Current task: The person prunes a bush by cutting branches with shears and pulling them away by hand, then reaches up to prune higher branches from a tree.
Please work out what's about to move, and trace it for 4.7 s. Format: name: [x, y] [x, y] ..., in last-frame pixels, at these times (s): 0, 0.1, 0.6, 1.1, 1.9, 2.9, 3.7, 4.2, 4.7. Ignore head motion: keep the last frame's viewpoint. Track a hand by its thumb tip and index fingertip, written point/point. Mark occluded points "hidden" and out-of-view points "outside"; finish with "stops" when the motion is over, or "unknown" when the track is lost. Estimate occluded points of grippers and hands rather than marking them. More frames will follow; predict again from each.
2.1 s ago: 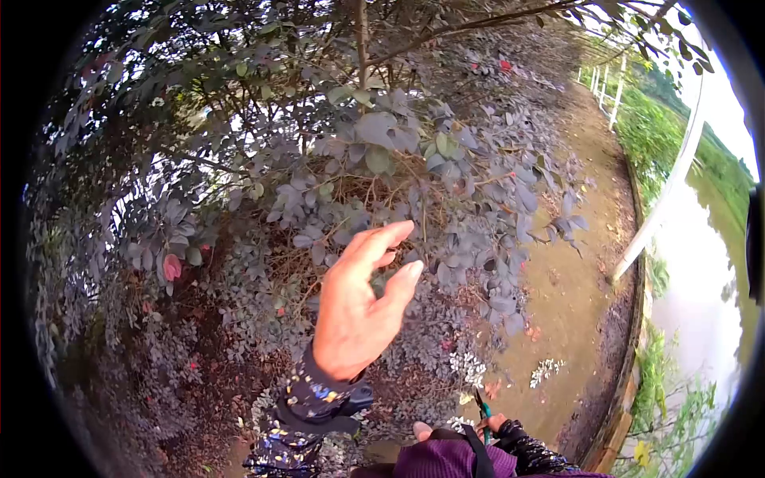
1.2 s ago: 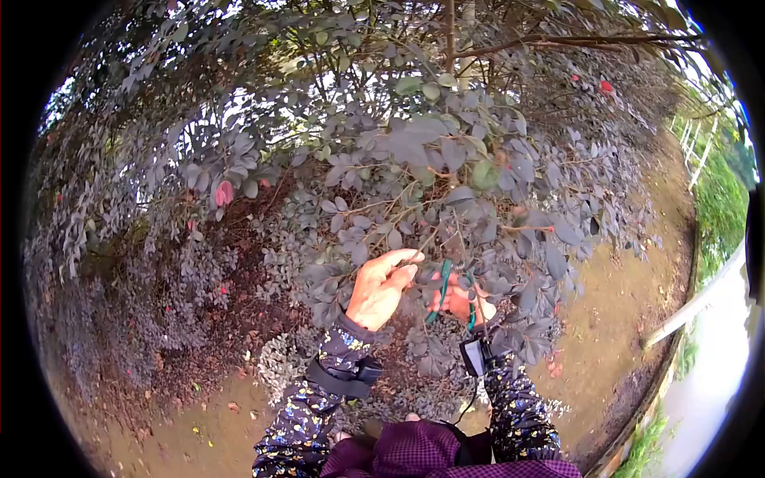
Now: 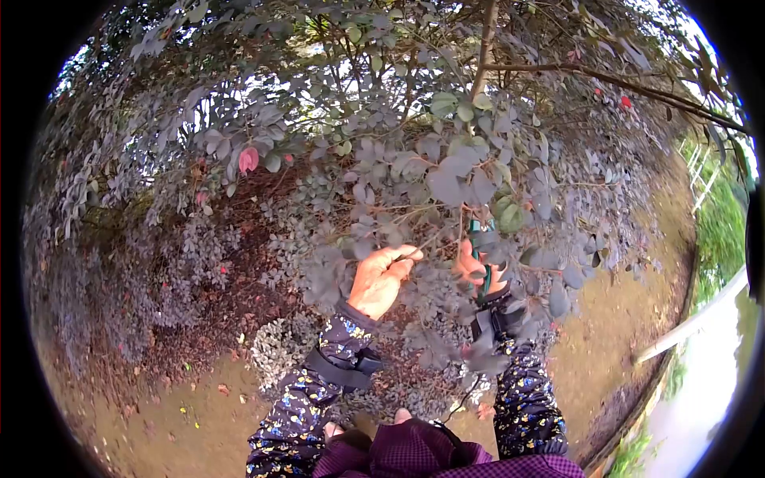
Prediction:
teal-handled pruning shears: [480, 239] [467, 250] [462, 361] [511, 303] [534, 187] [492, 213] [454, 421] [436, 414] [447, 438]
forked purple-leaved twig: [421, 261] [414, 269] [353, 306] hidden hidden hidden hidden hidden hidden
left hand: [408, 262]/[416, 254] [392, 268]/[400, 261] [333, 322]/[335, 313] [426, 318]/[431, 314] [406, 362]/[412, 352] [505, 305]/[502, 300] [271, 427]/[272, 430] [279, 396]/[280, 398] [314, 375]/[318, 374]
right hand: [477, 251]/[460, 257] [473, 273]/[451, 274] [456, 366]/[446, 368] [505, 313]/[494, 309] [515, 199]/[513, 199] [500, 206]/[485, 214] [446, 428]/[449, 433] [428, 429]/[426, 422] [431, 451]/[434, 438]

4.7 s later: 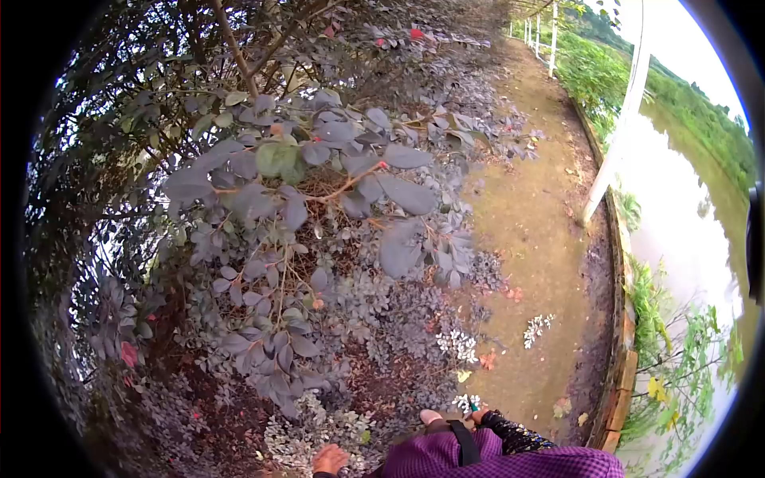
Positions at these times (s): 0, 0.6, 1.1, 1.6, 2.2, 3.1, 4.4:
teal-handled pruning shears: [473, 409] [473, 390] [477, 392] [490, 386] [515, 326] [480, 235] [414, 184]
long purple-leaved branch: hidden hidden hidden [515, 142] [515, 142] [515, 142] [482, 253]
left hand: [326, 447]/[329, 443] [367, 452]/[368, 449] [384, 458]/[386, 454] outside outside [453, 149]/[462, 149] [422, 241]/[422, 242]
right hand: [471, 428]/[463, 417] [477, 408]/[467, 402] [477, 406]/[472, 403] [498, 397]/[497, 399] [526, 336]/[525, 335] [481, 239]/[480, 250] [421, 186]/[423, 195]

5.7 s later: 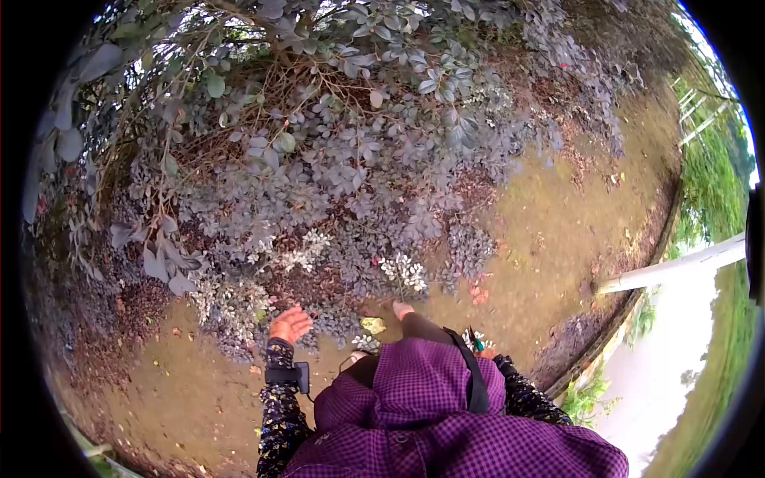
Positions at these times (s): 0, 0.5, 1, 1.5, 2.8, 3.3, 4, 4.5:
teal-handled pruning shears: [477, 343] [492, 326] [493, 292] [448, 192] [418, 177] [457, 280] [467, 335] hidden
small purple-leaved sprig: hidden hidden [449, 221] [400, 226] [393, 223] [373, 305] hidden hidden
left hand: [295, 308]/[298, 305] [400, 229]/[387, 221] [438, 207]/[432, 211] [397, 232]/[391, 238] [390, 234]/[384, 235] [369, 309]/[369, 316] [268, 317]/[273, 307] [273, 356]/[277, 351]
right hand: [470, 356]/[470, 355] [486, 336]/[486, 344] [492, 298]/[491, 308] [450, 204]/[454, 206] [415, 187]/[423, 189] [456, 289]/[465, 292] [472, 347]/[471, 348] [419, 333]/[415, 329]

